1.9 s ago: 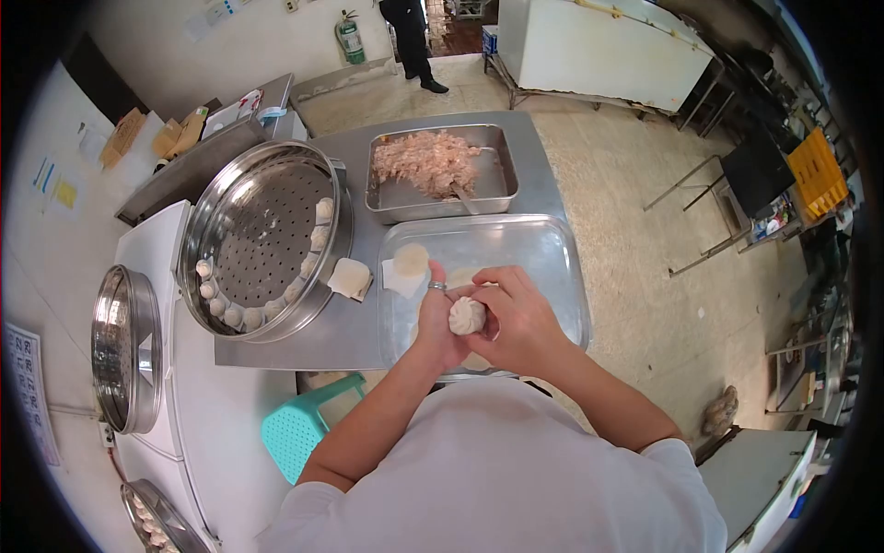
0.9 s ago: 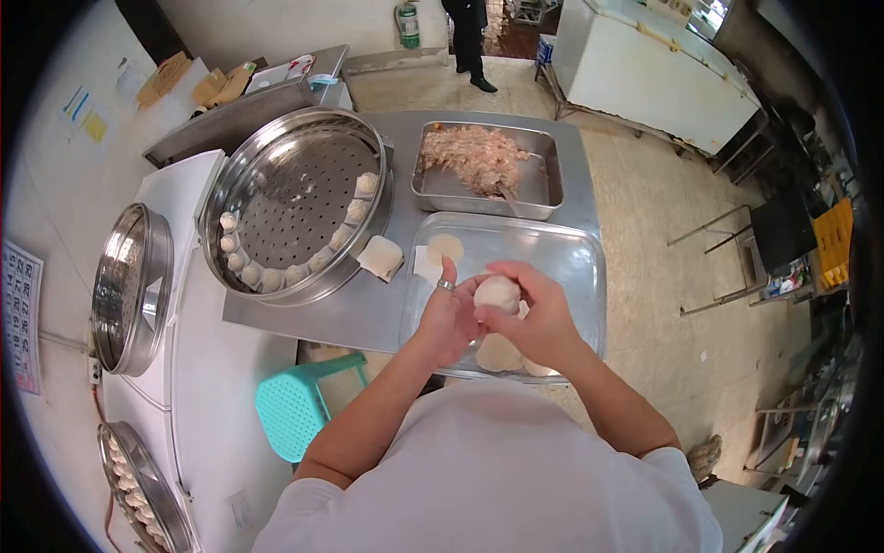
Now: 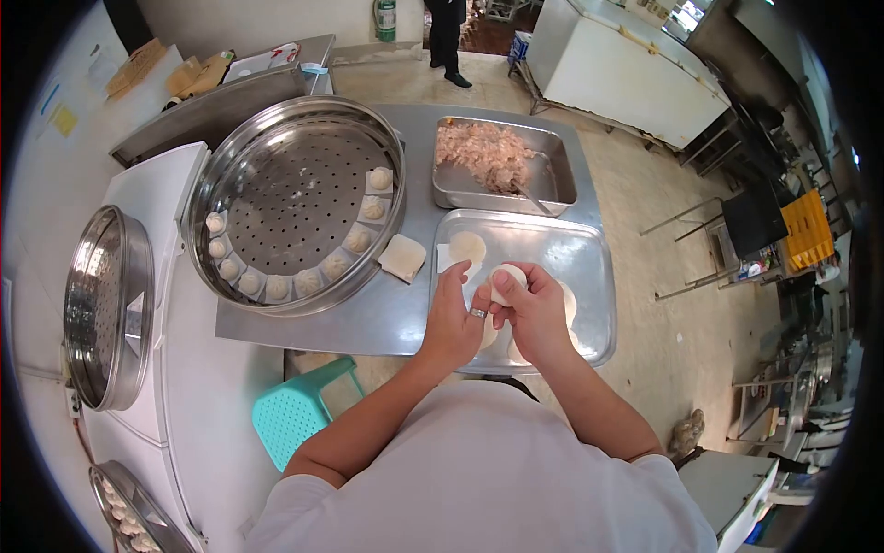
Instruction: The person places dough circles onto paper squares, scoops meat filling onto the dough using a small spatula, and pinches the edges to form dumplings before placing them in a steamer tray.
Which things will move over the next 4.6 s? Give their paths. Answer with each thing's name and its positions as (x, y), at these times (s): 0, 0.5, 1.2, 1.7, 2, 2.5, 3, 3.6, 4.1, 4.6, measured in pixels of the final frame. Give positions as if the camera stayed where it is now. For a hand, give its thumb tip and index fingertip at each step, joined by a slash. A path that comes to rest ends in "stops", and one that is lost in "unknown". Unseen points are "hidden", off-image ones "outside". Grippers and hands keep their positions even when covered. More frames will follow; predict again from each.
pleated white dumpling: (507, 283) (554, 271) (573, 296) (579, 294) (563, 293) (515, 291) (484, 286) (447, 272) (291, 213) (278, 227)
white paper square: (447, 259) (447, 259) (450, 262) (451, 274) (456, 275) (459, 283) (467, 292) (438, 282) (290, 223) (280, 231)
left hand: (484, 292)/(466, 265) (474, 277)/(448, 261) (466, 269)/(445, 264) (447, 270)/(438, 265) (455, 264)/(449, 268) (451, 276)/(454, 279) (463, 279)/(470, 291) (426, 263)/(441, 279) (264, 201)/(287, 217) (220, 250)/(225, 247)
right hand: (501, 270)/(499, 270) (565, 255)/(549, 248) (580, 291)/(567, 293) (585, 299)/(573, 285) (567, 299)/(557, 282) (510, 296)/(509, 276) (480, 297)/(483, 273) (451, 284)/(444, 262) (291, 221)/(285, 204) (280, 236)/(272, 213)

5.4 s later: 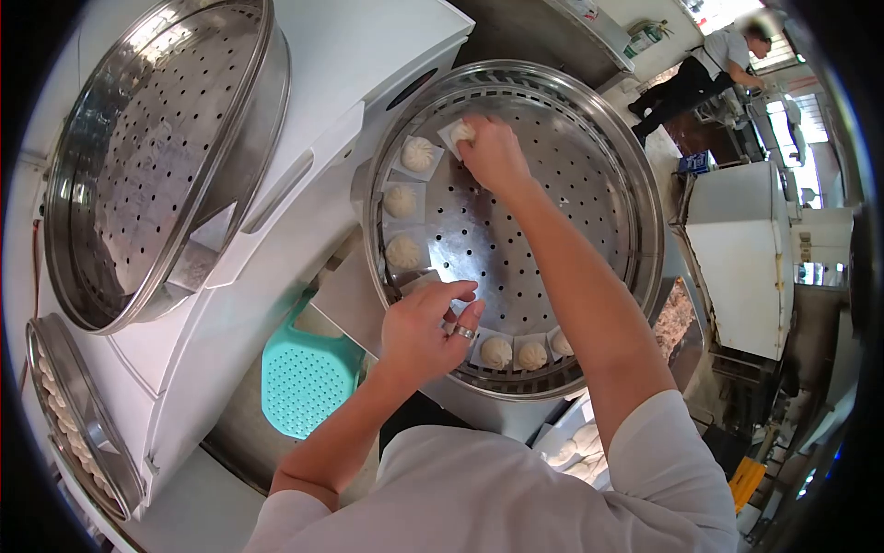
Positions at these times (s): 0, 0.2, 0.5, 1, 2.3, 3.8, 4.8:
white paper square: hidden hidden hidden hidden (595, 421) (554, 473) (547, 474)
small dough circle: (562, 453) (562, 453) (562, 453) (562, 453) (562, 453) (586, 471) (559, 465)
left hand: (474, 306)/(472, 291) (472, 305)/(471, 292) (480, 303)/(475, 290) (489, 357)/(489, 344) (602, 421)/(595, 420) (567, 477)/(557, 474) (590, 470)/(578, 465)
right hand: (464, 141)/(467, 119) (452, 133)/(454, 113) (454, 132)/(453, 116) (510, 141)/(519, 116) (621, 428)/(627, 418) (597, 476)/(599, 473) (626, 458)/(632, 449)

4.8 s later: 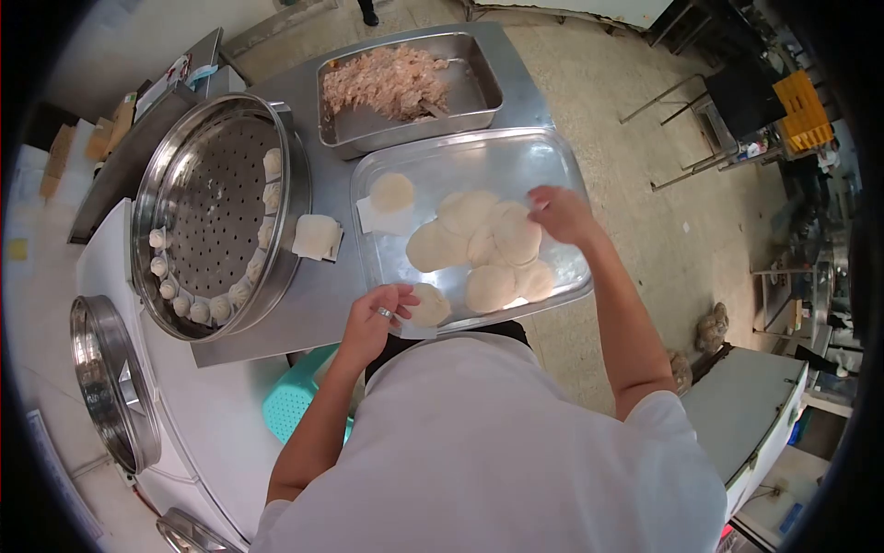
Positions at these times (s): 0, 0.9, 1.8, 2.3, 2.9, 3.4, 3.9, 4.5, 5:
round dough wrapper: (515, 235) (518, 240) (413, 266) (414, 256) (421, 266) (417, 261) (411, 252) (398, 255) (377, 150)
small metal spatula: (447, 118) (447, 118) (447, 118) (443, 116) (448, 79) (426, 108) (420, 122) (428, 123) (417, 145)
portion of pink meat filling: hidden hidden hidden hidden hidden (397, 116) (389, 122) (380, 123) (356, 130)
left hand: (397, 289)/(412, 292) (451, 294)/(461, 287) (405, 257)/(418, 257) (396, 244)/(414, 239) (398, 246)/(417, 244) (393, 238)/(416, 235) (388, 227)/(411, 227) (368, 235)/(398, 228) (335, 145)/(364, 119)
right hand: (532, 212)/(533, 195) (536, 241)/(539, 228) (421, 263)/(422, 260) (442, 120)/(451, 107) (474, 72)/(471, 76) (458, 86)/(456, 86) (447, 98)/(445, 97) (443, 99)/(443, 102) (452, 154)/(428, 138)

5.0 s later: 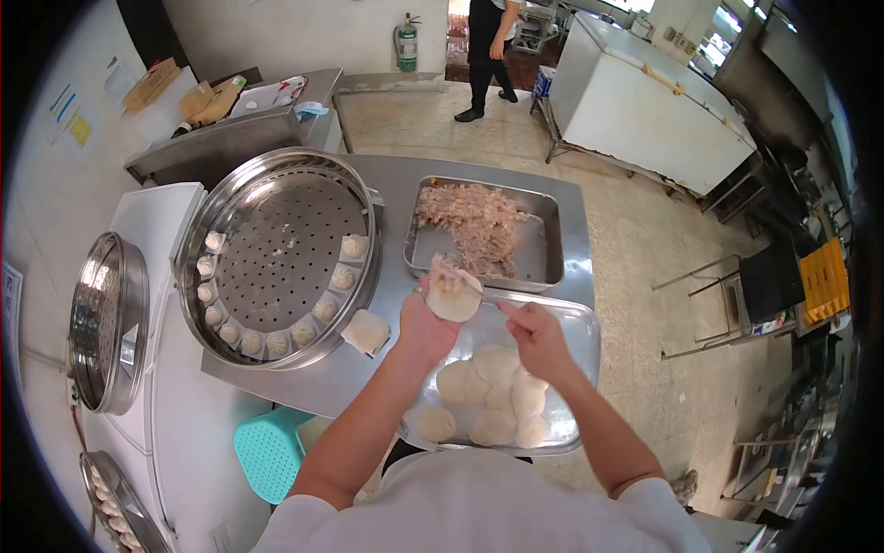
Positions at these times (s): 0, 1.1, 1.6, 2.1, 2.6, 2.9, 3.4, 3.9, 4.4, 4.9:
round dough wrapper: (453, 296) (448, 302) (457, 277) (459, 272) (452, 291) (465, 302) (445, 310) (434, 306) (435, 318) (418, 330)
small metal spatula: (481, 293) (496, 337) (485, 308) (515, 283) (537, 319) (510, 317) (479, 320) (474, 318) (476, 319) (519, 314)
portion of pink meat filling: (445, 275) (445, 301) (455, 275) (453, 271) (450, 289) (463, 302) (442, 313) (432, 306) (434, 320) (417, 329)
left hand: (422, 278)/(454, 268) (419, 285)/(446, 280) (423, 263)/(449, 254) (425, 263)/(448, 253) (421, 267)/(451, 268) (435, 269)/(470, 278) (414, 274)/(451, 290) (403, 272)/(441, 286) (411, 273)/(449, 299) (408, 297)/(432, 311)
right hand: (510, 326)/(498, 307) (520, 355)/(510, 343) (518, 348)/(512, 334) (534, 320)/(529, 310) (558, 356)/(553, 342) (553, 354)/(539, 333) (528, 350)/(510, 335) (511, 353)/(499, 337) (517, 343)/(505, 333) (532, 338)/(518, 326)

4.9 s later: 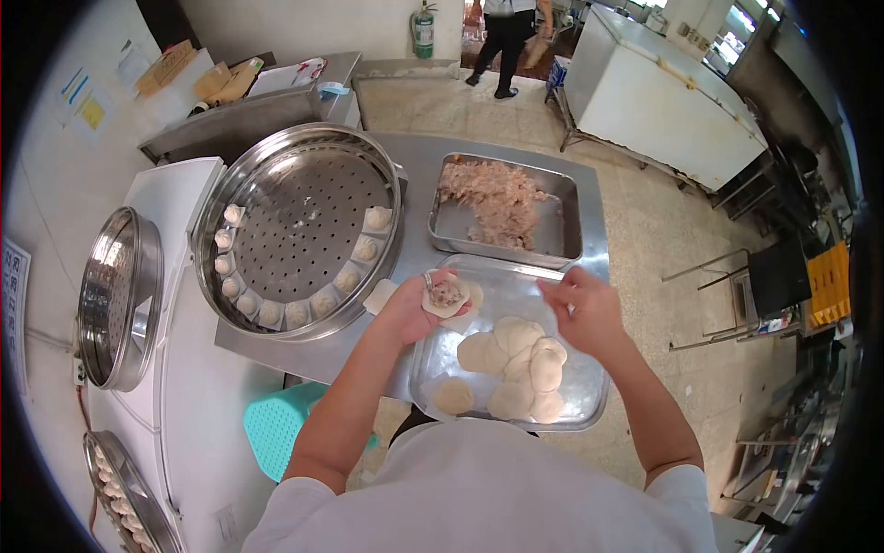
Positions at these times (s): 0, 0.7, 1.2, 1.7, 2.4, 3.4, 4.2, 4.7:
round dough wrapper: (445, 296) (420, 330) (458, 347) (511, 356) (546, 361) (550, 361) (549, 365) (545, 373)
small metal spatula: (541, 285) (529, 244) (560, 247) stops
portion of pink meat filling: (443, 294) (420, 329) (459, 345) (511, 354) (545, 359) (550, 360) (549, 365) (545, 373)
left hand: (436, 262)/(458, 278) (425, 333)/(430, 316) (461, 347)/(468, 339) (515, 353)/(521, 343) (545, 363)/(553, 350) (562, 367)/(563, 360) (562, 369)/(564, 369) (556, 370)/(556, 373)
right hand: (557, 303)/(544, 291) (529, 264)/(530, 264) (476, 362)/(474, 373) (533, 372)/(527, 376) (569, 367)/(567, 358) (573, 369)/(573, 368) (572, 373)/(572, 371) (568, 378)/(570, 371)

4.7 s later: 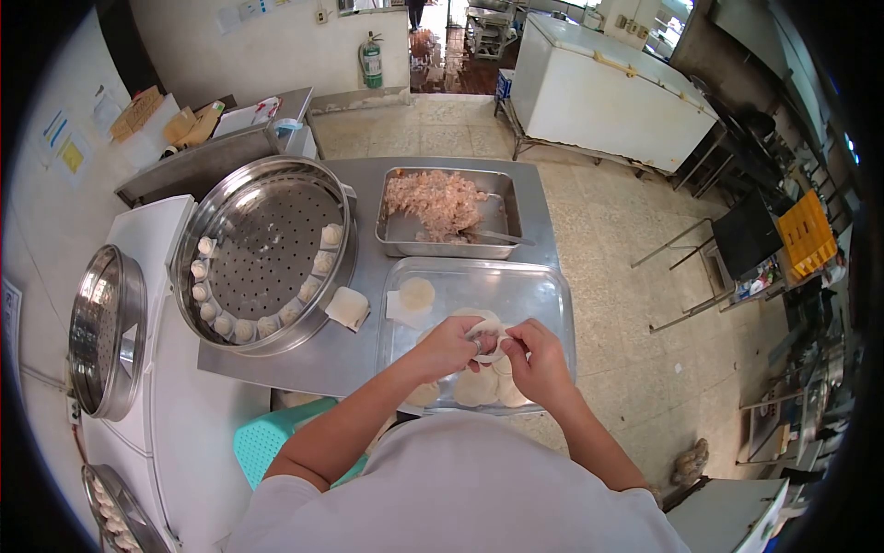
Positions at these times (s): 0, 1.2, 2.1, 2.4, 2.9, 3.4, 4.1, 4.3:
round dough wrapper: (486, 340) (491, 319) (488, 324) stops
portion of pink meat filling: (486, 340) (489, 318) hidden hidden hidden hidden hidden hidden
left hand: (497, 336)/(499, 341) (469, 288)/(491, 305) (471, 284)/(489, 317) (486, 285)/(488, 319) (466, 281)/(482, 315) (459, 276)/(486, 308) stops
right hand: (508, 341)/(510, 335) (503, 327)/(507, 321) (500, 328)/(504, 326) (498, 327)/(501, 323) (494, 328)/(497, 329) (497, 326)/(501, 321) stops

